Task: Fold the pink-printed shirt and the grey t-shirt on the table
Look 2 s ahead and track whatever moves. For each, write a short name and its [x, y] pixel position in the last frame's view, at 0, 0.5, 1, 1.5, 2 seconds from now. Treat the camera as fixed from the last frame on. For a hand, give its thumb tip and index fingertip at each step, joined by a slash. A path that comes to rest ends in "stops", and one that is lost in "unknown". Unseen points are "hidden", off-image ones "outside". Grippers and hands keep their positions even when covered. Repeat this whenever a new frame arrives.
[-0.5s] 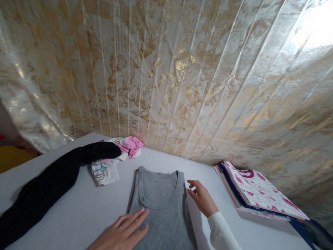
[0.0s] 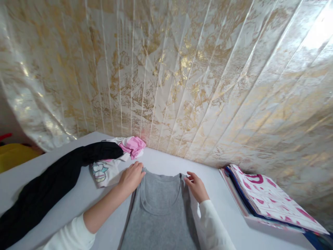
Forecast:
left hand: [142, 173]/[143, 171] [143, 170]/[142, 168] [155, 207]/[151, 184] [136, 209]/[137, 185] [128, 229]/[130, 207]
right hand: [185, 178]/[185, 174] [185, 176]/[184, 174] [170, 206]/[173, 187] [176, 216]/[180, 195] [182, 221]/[189, 206]

